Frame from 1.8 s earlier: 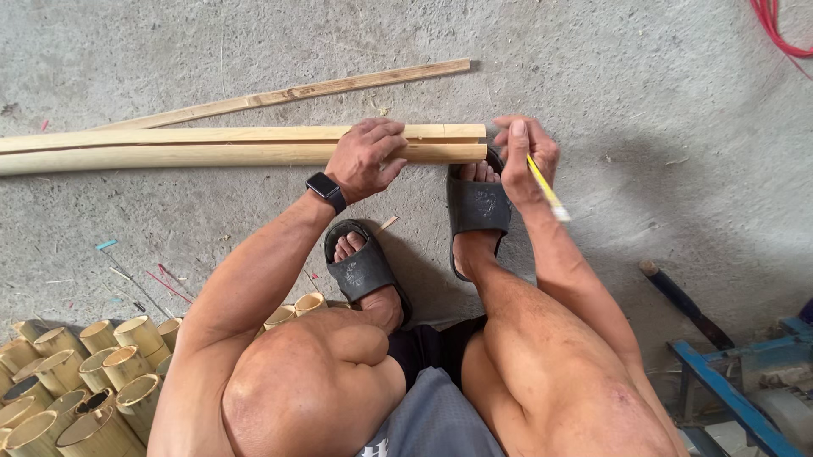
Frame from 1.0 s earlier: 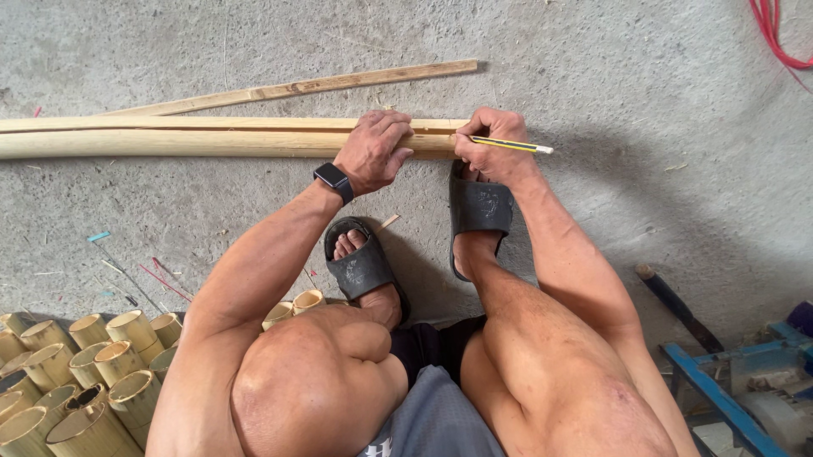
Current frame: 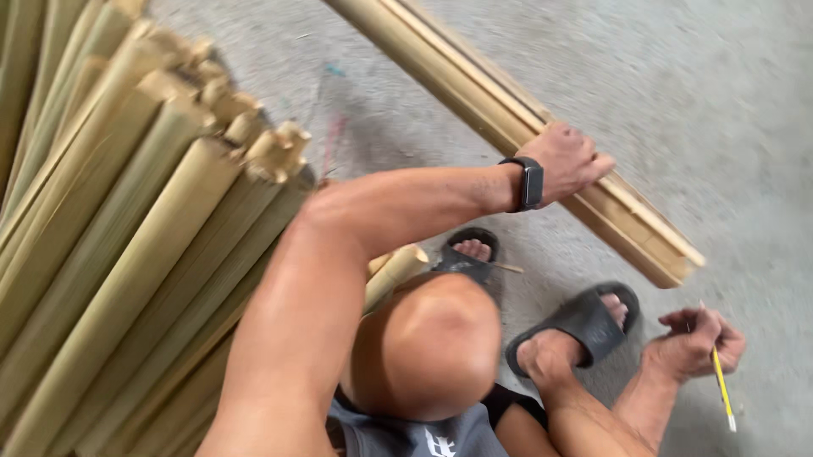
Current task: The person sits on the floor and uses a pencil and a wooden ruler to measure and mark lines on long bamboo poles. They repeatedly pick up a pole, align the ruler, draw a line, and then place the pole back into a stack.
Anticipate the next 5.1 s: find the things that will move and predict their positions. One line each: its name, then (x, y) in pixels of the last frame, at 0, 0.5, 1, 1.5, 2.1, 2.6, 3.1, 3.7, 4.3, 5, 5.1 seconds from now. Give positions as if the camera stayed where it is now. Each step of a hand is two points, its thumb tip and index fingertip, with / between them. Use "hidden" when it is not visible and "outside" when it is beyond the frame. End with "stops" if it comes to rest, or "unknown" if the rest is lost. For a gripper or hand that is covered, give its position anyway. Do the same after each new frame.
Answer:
yellow and black pencil: (722, 381) (696, 354) (713, 363) (703, 383) (693, 406) outside outside (768, 369) (654, 182) (763, 321) (741, 314)
thin wooden ruler strip: (544, 125) (544, 125) (544, 125) (544, 125) (544, 125) (544, 125) (544, 125) (544, 125) (570, 118) (641, 183) (628, 177)
split bamboo pole: (508, 127) (64, 202) (25, 229) hidden hidden hidden hidden hidden hidden hidden hidden
bamboo pole with thin crack: hidden hidden hidden outside outside outside outside (708, 255) (618, 322) (647, 258) (646, 254)
left hand: (576, 172)/(584, 159) (174, 160)/(147, 133) (316, 287)/(326, 257) outside outside (707, 444)/(716, 430) (694, 354)/(684, 345) (642, 268)/(653, 238) (479, 275)/(511, 251) (563, 177)/(578, 150) (553, 170)/(554, 134)
right hand: (708, 313)/(708, 316) (656, 300)/(658, 307) (652, 313)/(657, 317) (664, 355)/(667, 356) (646, 352)/(650, 350) outside outside (732, 332)/(727, 348) (650, 196)/(667, 179) (749, 347)/(760, 340) (738, 332)/(749, 323)

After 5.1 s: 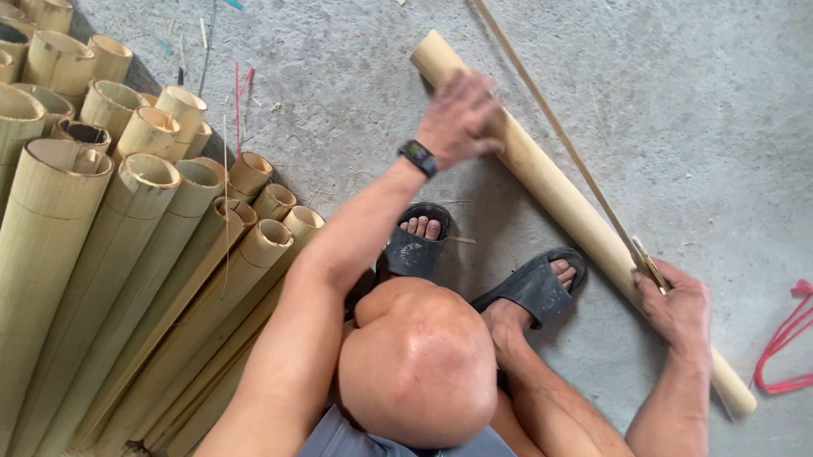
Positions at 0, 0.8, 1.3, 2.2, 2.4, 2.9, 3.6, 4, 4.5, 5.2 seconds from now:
yellow and black pencil: (650, 267) (659, 291) (638, 292) (566, 224) (691, 272) (610, 258) (620, 261) (617, 258) (617, 255) (622, 263)
thin wooden ruler strip: (565, 140) (563, 206) (574, 204) (498, 104) (433, 110) (433, 111) (478, 82) stops
bamboo pole with thin crack: (578, 218) (572, 218) (574, 218) (463, 107) (411, 116) (427, 122) (420, 106) (426, 104) (432, 107) (433, 110)
left hand: (494, 134)/(495, 94) (417, 47)/(396, 24) (417, 35)/(390, 17) (473, 134)/(497, 124) (401, 120)/(432, 100) (388, 118)/(419, 98) (455, 193)/(496, 153) (514, 222)/(545, 203) (514, 223)/(540, 201) (515, 231)/(531, 199)
right hand: (647, 283)/(655, 274) (642, 294)/(658, 281) (623, 291)/(661, 277) (586, 223)/(600, 205) (681, 243)/(651, 238) (577, 242)/(583, 247) (587, 237)/(592, 245) (584, 237)/(590, 245) (579, 244)/(584, 251) (585, 246)/(591, 254)

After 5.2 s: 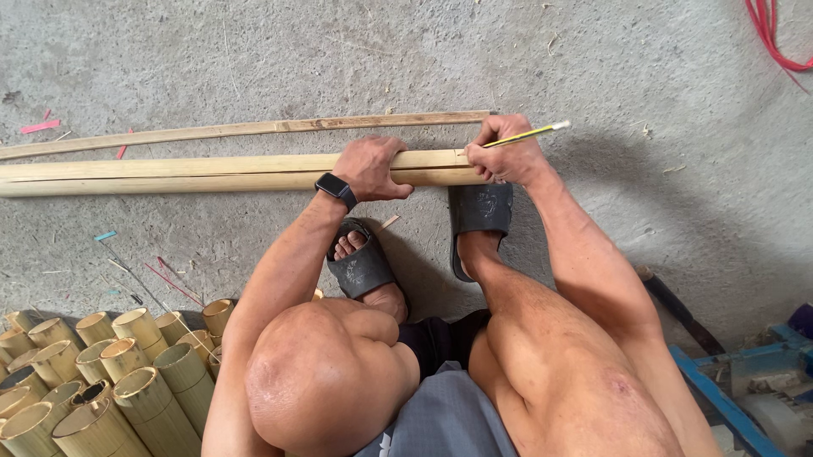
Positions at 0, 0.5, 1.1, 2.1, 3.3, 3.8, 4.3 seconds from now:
yellow and black pencil: (518, 136) (515, 152) (512, 141) (515, 141) (520, 155) (419, 189) (447, 185)
bamboo pole with thin crack: (241, 174) (246, 171) (242, 171) (243, 167) (177, 181) (55, 272) hidden
left hand: (409, 188)/(400, 149) (412, 189)/(402, 147) (410, 185)/(399, 145) (411, 186)/(398, 150) (394, 185)/(365, 144) (104, 260)/(78, 264) unknown
right hand: (468, 152)/(479, 155) (466, 155)/(478, 159) (464, 150)/(478, 153) (467, 159)/(478, 162) (451, 130)/(457, 134) (347, 181)/(355, 181) (377, 180)/(388, 179)

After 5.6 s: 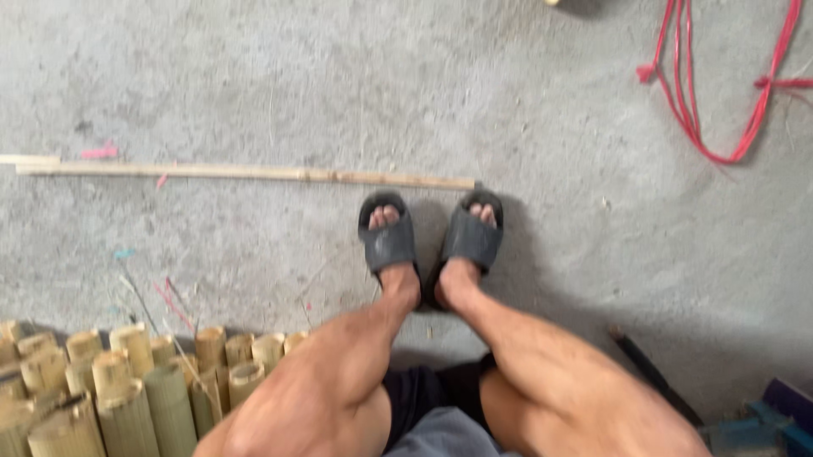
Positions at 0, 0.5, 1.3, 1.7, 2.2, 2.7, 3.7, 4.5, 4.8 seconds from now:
yellow and black pencil: hidden hidden outside (608, 35) (574, 113) (542, 187) (562, 150) (493, 164) (488, 162)
thin wooden ruler strip: (248, 173) (248, 173) (248, 173) (248, 173) (258, 154) (452, 193) (476, 154) (459, 169) (454, 168)
pale bamboo pole: (553, 3) (553, 3) outside (598, 14) (476, 65) (487, 103) (482, 161) (469, 179) (467, 179)
left hand: (384, 335)/(384, 325) (412, 344)/(413, 341) (429, 121)/(427, 106) (497, 79)/(490, 78) (375, 151)/(367, 106) (348, 158)/(352, 116) (255, 153)/(235, 138) (233, 154)/(211, 161) (227, 151)/(206, 162)
right hand: (450, 267)/(441, 274) (541, 316)/(528, 328) outside/(601, 9) (440, 192)/(438, 169) (455, 181)/(456, 163) (569, 218)/(562, 208) (553, 171)/(557, 151) (493, 174)/(493, 167) (486, 177)/(491, 169)

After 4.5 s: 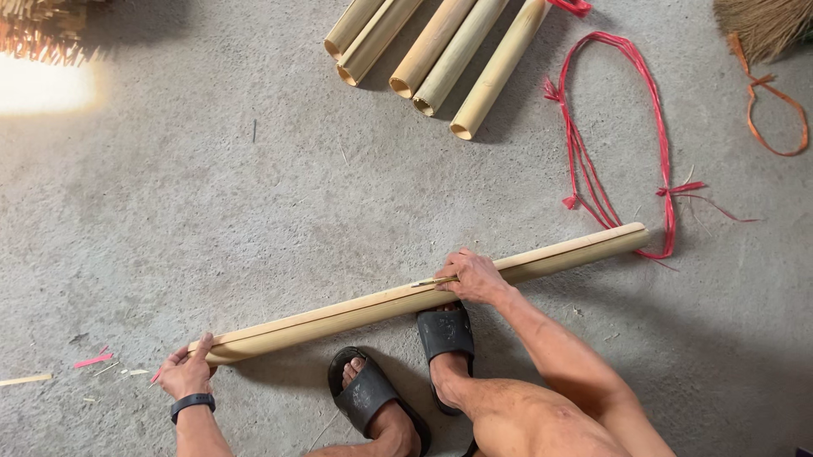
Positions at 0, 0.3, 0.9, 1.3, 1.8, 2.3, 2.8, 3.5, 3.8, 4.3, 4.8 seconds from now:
yellow and black pencil: (434, 281) (431, 280) (434, 281) (467, 252) (439, 255) (438, 268) (433, 267) (443, 271) (441, 266) (436, 267) (434, 265)
thin wooden ruler strip: (413, 289) (408, 290) (415, 278) (284, 321) (241, 350) (242, 348) (235, 347) (231, 305) stops
pale bamboo pole: (417, 301) (416, 301) (412, 295) (281, 327) (236, 341) (244, 336) (244, 333) (237, 317) (239, 318) (244, 319) (247, 315)
left hand: (209, 332)/(190, 344) (203, 332)/(185, 346) (397, 293)/(399, 276) (271, 341)/(277, 313) (196, 391)/(193, 352) (186, 388)/(181, 358) (182, 386)/(178, 350) (360, 328)/(354, 295) stops
right hand: (437, 289)/(437, 283) (433, 293)/(436, 285) (433, 291)/(436, 279) (446, 257)/(436, 262) (411, 280)/(414, 279) (407, 287)/(414, 286) stops

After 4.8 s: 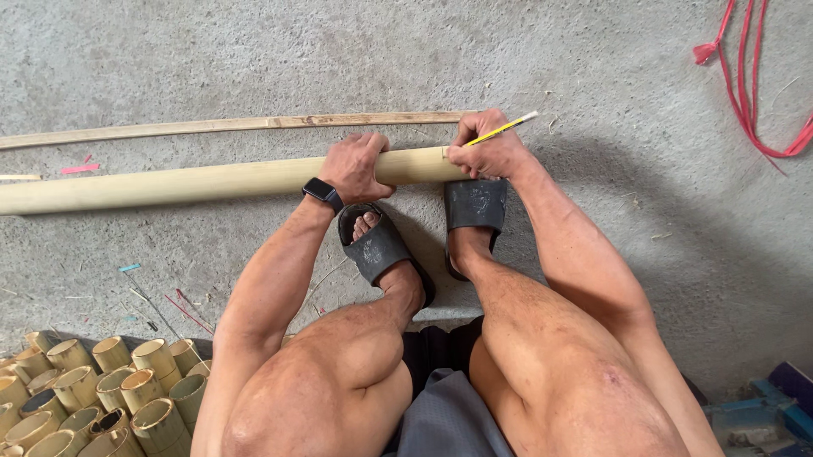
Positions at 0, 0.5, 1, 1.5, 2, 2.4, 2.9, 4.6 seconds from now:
yellow and black pencil: (495, 131) (494, 130) (492, 133) (493, 128) (495, 126) (496, 124) (522, 139) outside
pale bamboo pole: (235, 180) (235, 178) (234, 184) (231, 195) (233, 191) (233, 184) (209, 197) hidden
left hand: (389, 185)/(381, 150) (394, 186)/(384, 152) (403, 184)/(384, 154) (399, 189)/(388, 153) (396, 189)/(389, 153) (399, 185)/(390, 152) (401, 199)/(390, 152) (72, 326)/(10, 301)
right hand: (451, 154)/(462, 154) (451, 158)/(461, 157) (452, 159)/(460, 158) (452, 157)/(460, 158) (453, 156)/(462, 157) (456, 156)/(464, 156) (456, 140)/(464, 147) outside

